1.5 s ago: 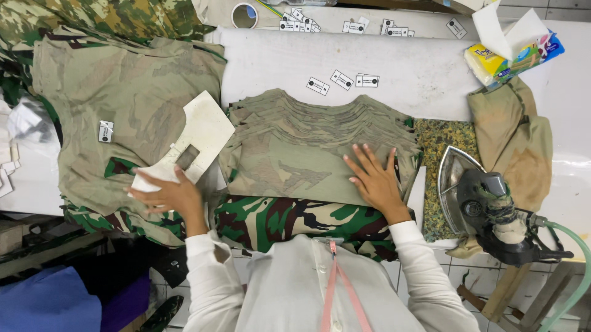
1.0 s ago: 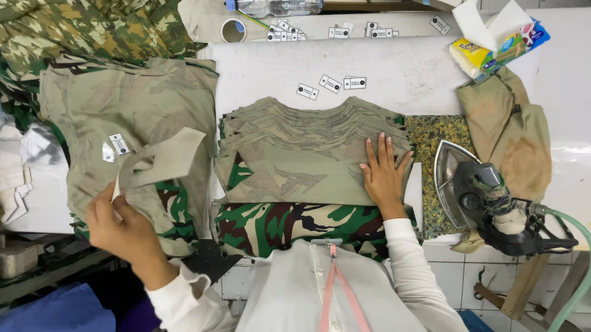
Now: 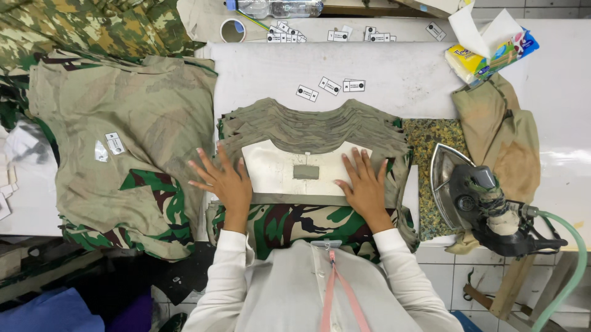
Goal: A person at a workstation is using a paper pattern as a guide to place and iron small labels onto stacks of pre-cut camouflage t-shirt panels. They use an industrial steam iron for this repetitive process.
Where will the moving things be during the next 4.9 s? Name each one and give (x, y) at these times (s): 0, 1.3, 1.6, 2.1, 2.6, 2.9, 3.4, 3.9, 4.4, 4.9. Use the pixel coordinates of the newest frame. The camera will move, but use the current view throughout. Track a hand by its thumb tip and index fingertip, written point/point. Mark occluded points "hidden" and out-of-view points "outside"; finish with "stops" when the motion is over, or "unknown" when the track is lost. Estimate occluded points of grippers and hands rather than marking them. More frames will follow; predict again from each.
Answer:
left hand: (245, 161)/(225, 143) (282, 181)/(277, 154) (284, 185)/(278, 159) (281, 184)/(276, 161) (225, 150)/(207, 134) (290, 183)/(287, 157) (287, 189)/(278, 157) stops

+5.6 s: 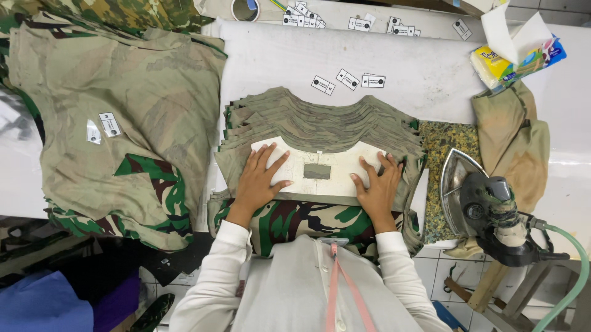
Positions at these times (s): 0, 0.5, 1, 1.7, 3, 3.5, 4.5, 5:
steam iron with green hose: (488, 207) (488, 207) (488, 207) (488, 207) (488, 207) (488, 207) (488, 207) (472, 201)
small white size label: (347, 79) (347, 79) (345, 80) (328, 175) (311, 172) (312, 171) (314, 172) (317, 171)
left hand: (293, 183)/(289, 153) (293, 184)/(294, 155) (293, 183)/(295, 156) (291, 186)/(295, 160) (289, 184)/(301, 169) (289, 183)/(303, 168) stops
right hand: (350, 175)/(361, 161) (355, 170)/(364, 157) (351, 84)/(357, 77) (317, 181)/(318, 175) (312, 171)/(325, 159) (314, 170)/(329, 158) (362, 163)/(377, 152) (469, 192)/(489, 180)

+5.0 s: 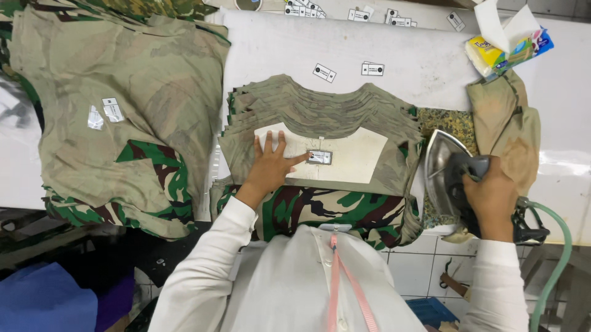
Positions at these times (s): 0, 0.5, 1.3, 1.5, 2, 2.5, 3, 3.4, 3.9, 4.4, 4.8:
white paper pattern template: (319, 159) (309, 155) (313, 157) (301, 152) (173, 126) stops
steam iron with green hose: (469, 184) (356, 162) (370, 165) (388, 172) (335, 161) (455, 165) (491, 178) stops
camouflage t-shirt panel: (316, 207) (316, 207) (316, 207) (316, 207) (316, 207) (316, 207) (312, 210) (316, 216) (322, 184) (320, 152) (316, 154)
left hand: (291, 166)/(309, 152) (292, 169)/(306, 153) (269, 157)/(243, 138) (249, 159)/(218, 141) (160, 181)/(143, 187) (270, 237)/(283, 226) (272, 233)/(279, 227) (279, 228)/(274, 223) (255, 178)/(258, 173) (328, 167)/(340, 148) (231, 128)/(218, 110)
right hand: (467, 174)/(485, 162) (344, 167)/(349, 144) (357, 151)/(371, 147) (389, 160)/(401, 155) (309, 151)/(325, 144) (458, 134)/(472, 139) (379, 241)/(380, 221) (393, 226)/(390, 227) (401, 193)/(401, 192) (351, 147)/(348, 131) (370, 128)/(371, 112)

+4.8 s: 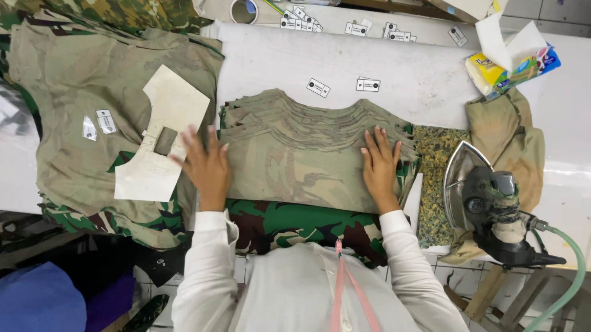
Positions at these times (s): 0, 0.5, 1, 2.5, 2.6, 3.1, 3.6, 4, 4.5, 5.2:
white paper pattern template: (164, 139) (164, 139) (169, 139) (313, 175) stops
left hand: (223, 146)/(210, 128) (147, 203)/(121, 212) (127, 197)/(124, 200) (288, 183)/(280, 153) (287, 182)/(280, 152) (289, 185)/(280, 151) stops
right hand: (364, 149)/(366, 133) (369, 150)/(378, 142) (366, 169)/(373, 146) (344, 180)/(356, 158) stops

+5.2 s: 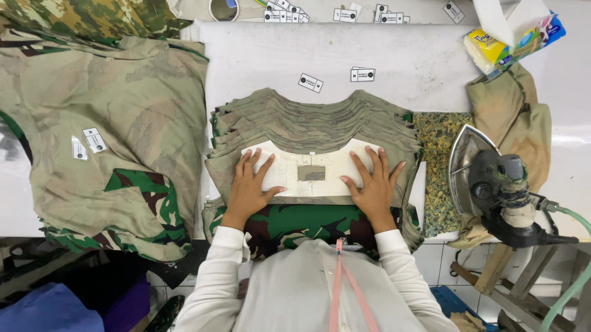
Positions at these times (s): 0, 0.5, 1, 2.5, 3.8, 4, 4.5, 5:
white paper pattern template: (311, 173) (310, 176) (310, 180) (310, 182) (315, 179) (313, 182) (300, 185) (307, 183)
steam iron with green hose: (497, 185) (497, 185) (497, 185) (497, 185) (464, 187) (391, 181) (342, 186) (372, 186)
small white size label: (311, 83) (311, 83) (311, 83) (311, 174) (315, 174) (314, 175) (305, 176) (314, 176)
left hand: (286, 191)/(275, 157) (284, 190)/(282, 158) (284, 192)/(280, 160) (285, 192)/(299, 174) (287, 189)/(305, 170) (287, 192)/(302, 173) (286, 192)/(297, 170) (252, 182)/(219, 171)
right hand: (342, 176)/(351, 153) (341, 179)/(351, 156) (340, 182)/(351, 158) (316, 175)/(324, 165) (467, 179)/(485, 164) (390, 186)/(400, 163) (322, 186)/(334, 169) (358, 171)/(376, 161)

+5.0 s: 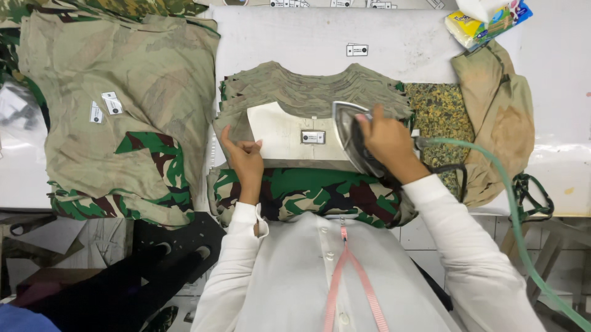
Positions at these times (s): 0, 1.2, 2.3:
white paper pattern template: (307, 137) (197, 124) (197, 124)
steam iron with green hose: (368, 140) (484, 156) (487, 158)
left hand: (257, 143)/(226, 129) (258, 213)/(270, 211) (278, 174)/(286, 177)
right hand: (354, 122)/(371, 118) (483, 127)/(497, 119) (317, 203)/(325, 190)

